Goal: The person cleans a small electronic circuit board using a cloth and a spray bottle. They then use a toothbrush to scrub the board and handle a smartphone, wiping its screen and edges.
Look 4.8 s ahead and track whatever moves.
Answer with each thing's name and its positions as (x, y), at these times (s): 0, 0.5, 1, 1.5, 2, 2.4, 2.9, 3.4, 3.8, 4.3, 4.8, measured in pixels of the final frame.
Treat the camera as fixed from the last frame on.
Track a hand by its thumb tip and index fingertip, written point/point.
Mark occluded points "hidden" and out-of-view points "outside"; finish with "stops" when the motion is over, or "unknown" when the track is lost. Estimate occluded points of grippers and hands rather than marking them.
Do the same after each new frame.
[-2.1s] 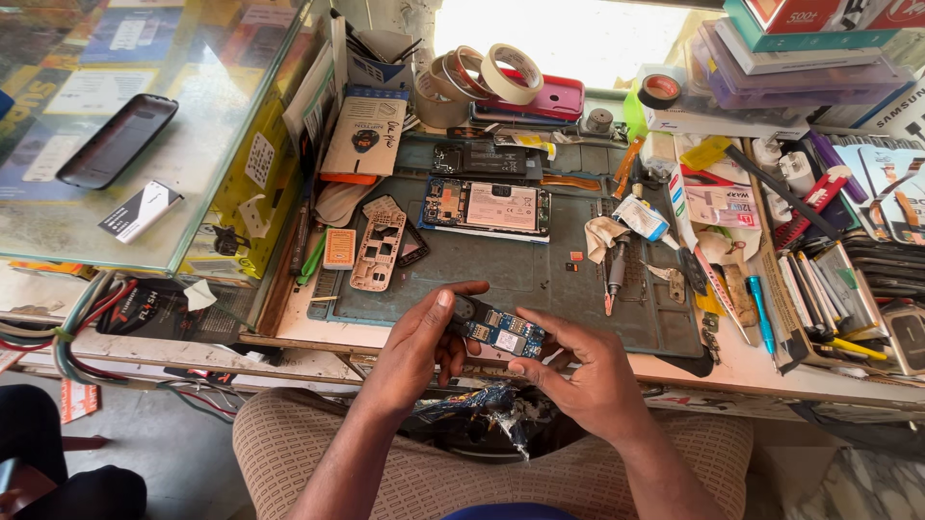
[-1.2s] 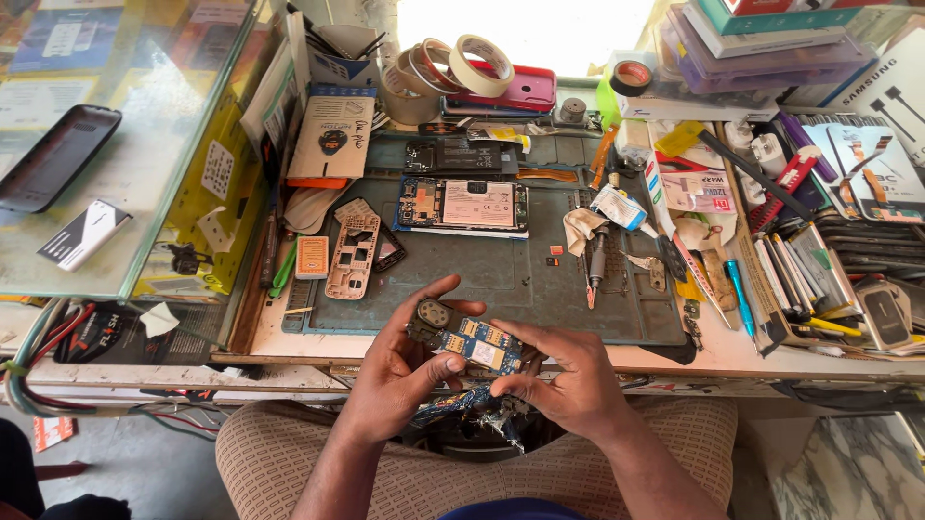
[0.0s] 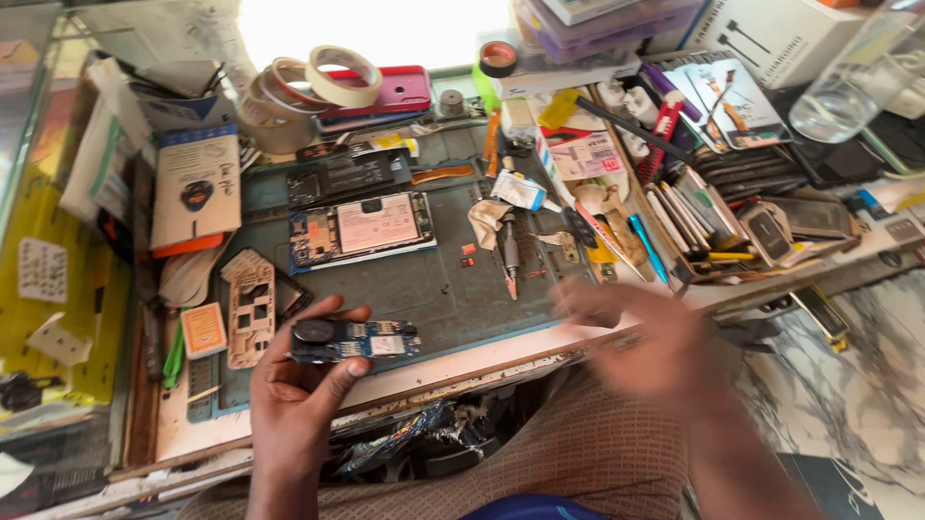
small blue phone circuit board: (354, 341) (340, 342) (348, 340) (362, 369) (390, 393) (396, 389) (399, 382) (410, 384) (413, 383) (409, 380) (377, 368)
clear spray bottle: (856, 79) (854, 77) (754, 181) (531, 459) (504, 457) (514, 464) (521, 455) (521, 458) (525, 447) (533, 434) (683, 291)
left hand: (366, 365)/(336, 303) (352, 359)/(321, 295) (361, 364)/(329, 303) (380, 399)/(341, 324) (416, 423)/(382, 353) (421, 419)/(390, 350) (421, 411)/(393, 347) (434, 412)/(408, 349) (436, 412)/(410, 347) (433, 407)/(407, 344) (398, 387)/(369, 333)
right hand: (585, 331)/(579, 303) (852, 59)/outside (729, 180)/(835, 102) (533, 438)/(513, 281) (473, 452)/(469, 337) (474, 455)/(469, 352) (480, 453)/(477, 346) (480, 464)/(468, 357) (486, 448)/(472, 341) (494, 443)/(476, 329) (628, 318)/(706, 213)

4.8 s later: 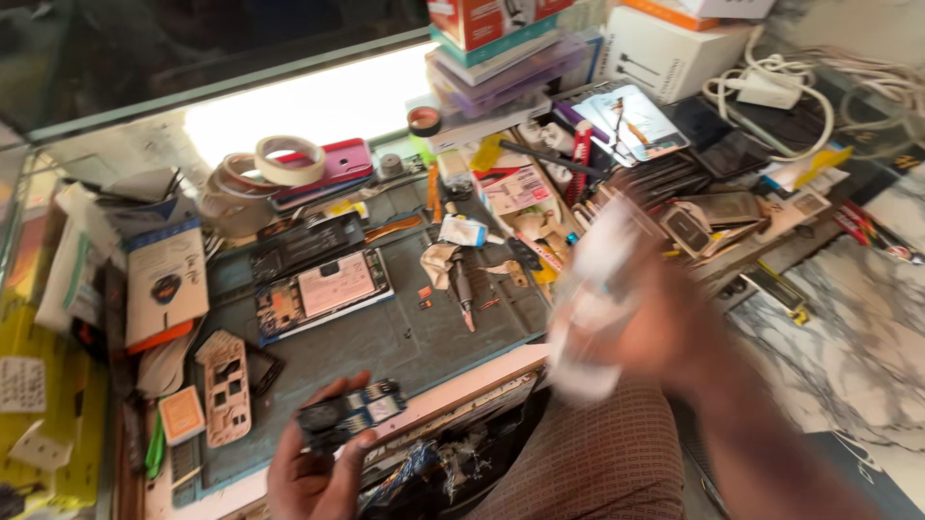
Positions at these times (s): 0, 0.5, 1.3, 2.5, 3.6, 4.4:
small blue phone circuit board: (351, 413) (338, 394) (345, 395) (332, 412) (313, 417) (347, 409)
clear spray bottle: (600, 296) (749, 63) (728, 56) hidden hidden hidden
purple toothbrush: (581, 123) (581, 123) (581, 123) (608, 56) (410, 433) (456, 406)
left hand: (372, 427)/(341, 382) (354, 406)/(326, 370) (362, 409)/(336, 370) (354, 428)/(328, 381) (262, 418)/(332, 365) (294, 410)/(326, 339)
right hand: (566, 329)/(610, 226) (712, 73)/outside (597, 123)/(583, 116) (617, 64)/(622, 55) (416, 445)/(431, 418) (465, 416)/(467, 398)

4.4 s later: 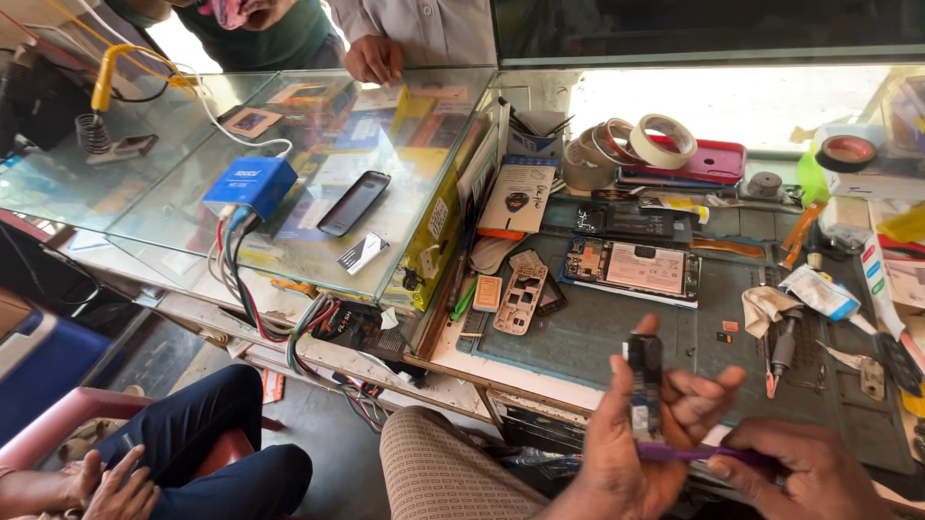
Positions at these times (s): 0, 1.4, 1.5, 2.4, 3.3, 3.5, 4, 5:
small blue phone circuit board: (645, 386) (647, 391) (648, 396) (632, 392) (643, 407) (645, 412) (651, 415) (645, 410)
purple toothbrush: (708, 455) (707, 463) (722, 458) (711, 452) (709, 431) (695, 440) (705, 431) (679, 442)
left hand: (610, 357)/(651, 317) (614, 359)/(652, 326) (615, 360)/(650, 330) (600, 366)/(642, 330) (608, 368)/(666, 348) (614, 368)/(671, 351) (592, 364)/(685, 359) (572, 364)/(672, 346)
right hand: (717, 472)/(727, 458) (720, 482)/(729, 459) (723, 480)/(732, 460) (728, 467)/(745, 461) (694, 459)/(718, 457) (688, 455)/(711, 451) (698, 452)/(720, 449) (696, 454)/(713, 447)

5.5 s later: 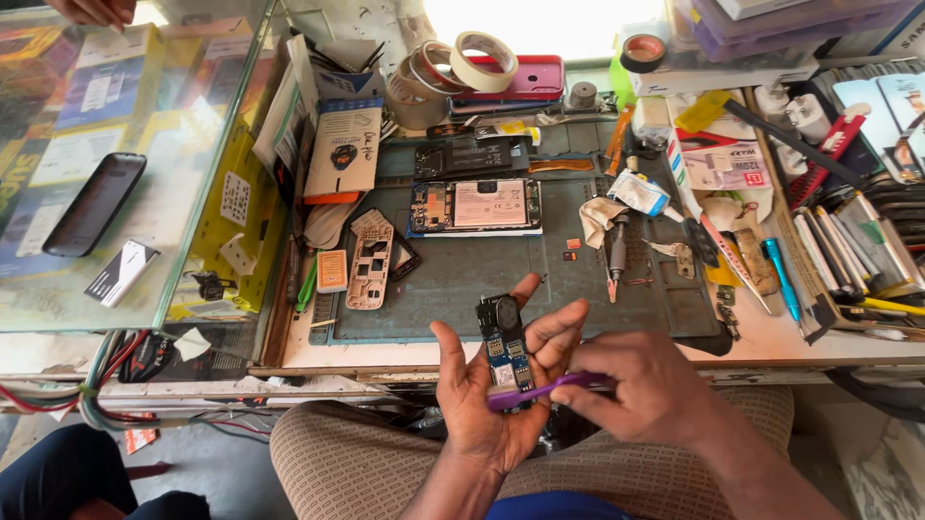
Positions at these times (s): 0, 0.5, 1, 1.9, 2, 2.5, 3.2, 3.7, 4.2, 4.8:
small blue phone circuit board: (506, 351) (490, 343) (486, 342) (498, 344) (507, 341) (503, 340) (492, 349) (504, 354) (494, 348) (496, 348)
purple toothbrush: (555, 387) (559, 399) (563, 384) (587, 376) (576, 383) (571, 393) (581, 388) (561, 387) stops
left hand: (427, 324)/(530, 280) (404, 327)/(508, 271) (415, 322)/(502, 266) (477, 319)/(510, 281) (478, 323)/(526, 279) (473, 325)/(526, 279) (448, 328)/(517, 278) (453, 322)/(533, 287) (448, 314)/(525, 285) (451, 316)/(522, 285)
right hand: (565, 391)/(583, 382) (563, 411)/(581, 392) (574, 398)/(584, 378) (589, 395)/(602, 374) (586, 394)/(602, 373) (580, 404)/(600, 384) (583, 397)/(608, 393) (571, 393)/(580, 377) (573, 400)/(589, 379) (570, 406)/(585, 378)

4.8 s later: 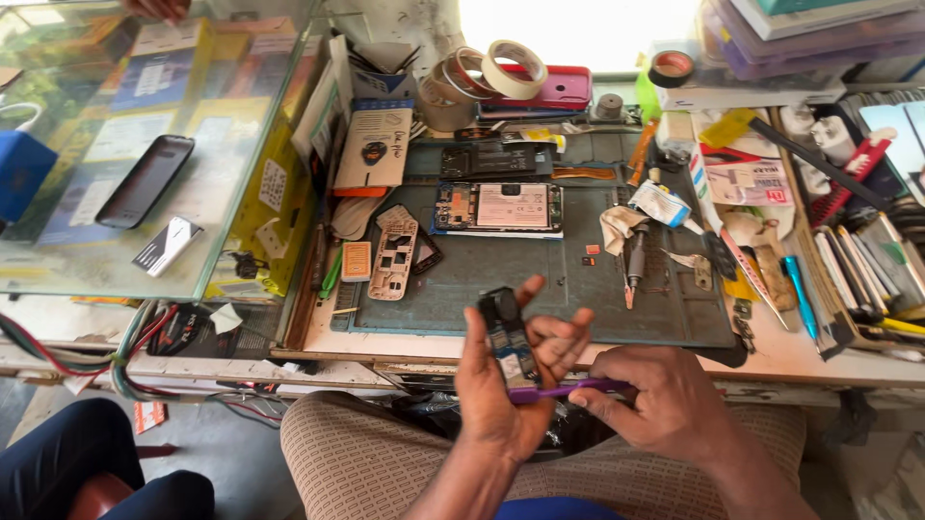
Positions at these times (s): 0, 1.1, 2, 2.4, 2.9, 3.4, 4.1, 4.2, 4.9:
small blue phone circuit board: (509, 341) (523, 354) (529, 353) (524, 353) (528, 357) (530, 352) (528, 350) (521, 343) (527, 349)
purple toothbrush: (575, 387) (576, 359) (571, 370) (597, 357) (585, 358) (572, 373) (589, 387) stops
left hand: (467, 306)/(537, 281) (487, 316)/(552, 313) (488, 315)/(557, 314) (487, 318)/(558, 310) (493, 320)/(559, 313) (492, 315)/(557, 314) (490, 311)/(555, 314) (483, 312)/(549, 311) (490, 313)/(556, 314)
right hand: (579, 402)/(594, 376) (575, 378)/(594, 365) (580, 376)/(603, 368) (590, 371)/(626, 372) (584, 372)/(616, 371) (581, 378)/(599, 367) (591, 395)/(609, 379) (590, 400)/(613, 386) (591, 399)/(621, 393)

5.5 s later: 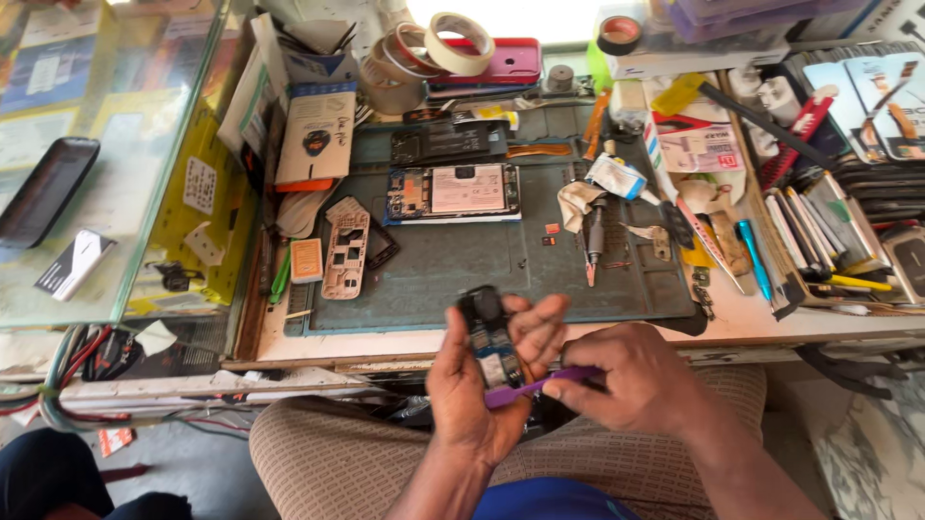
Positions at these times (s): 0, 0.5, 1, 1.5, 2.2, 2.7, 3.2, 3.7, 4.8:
small blue phone circuit board: (491, 341) (492, 340) (483, 337) (488, 341) (492, 331) (462, 342) (460, 342) (454, 340) (485, 261)
purple toothbrush: (549, 381) (550, 382) (581, 361) (570, 355) (560, 381) (546, 363) (531, 385) (529, 356) (508, 280)
left hand: (447, 307)/(515, 304) (449, 305)/(519, 302) (439, 303)/(508, 299) (446, 309)/(513, 303) (496, 310)/(492, 288) (389, 311)/(475, 279) (379, 317)/(470, 286) (367, 328)/(464, 283) (342, 289)/(315, 238)
right hand: (560, 391)/(591, 380) (558, 391)/(590, 383) (577, 367)/(599, 359) (564, 370)/(583, 357) (534, 388)/(530, 371) (540, 379)/(534, 378) (537, 374)/(572, 380) (525, 372)/(564, 378) (510, 294)/(513, 249)

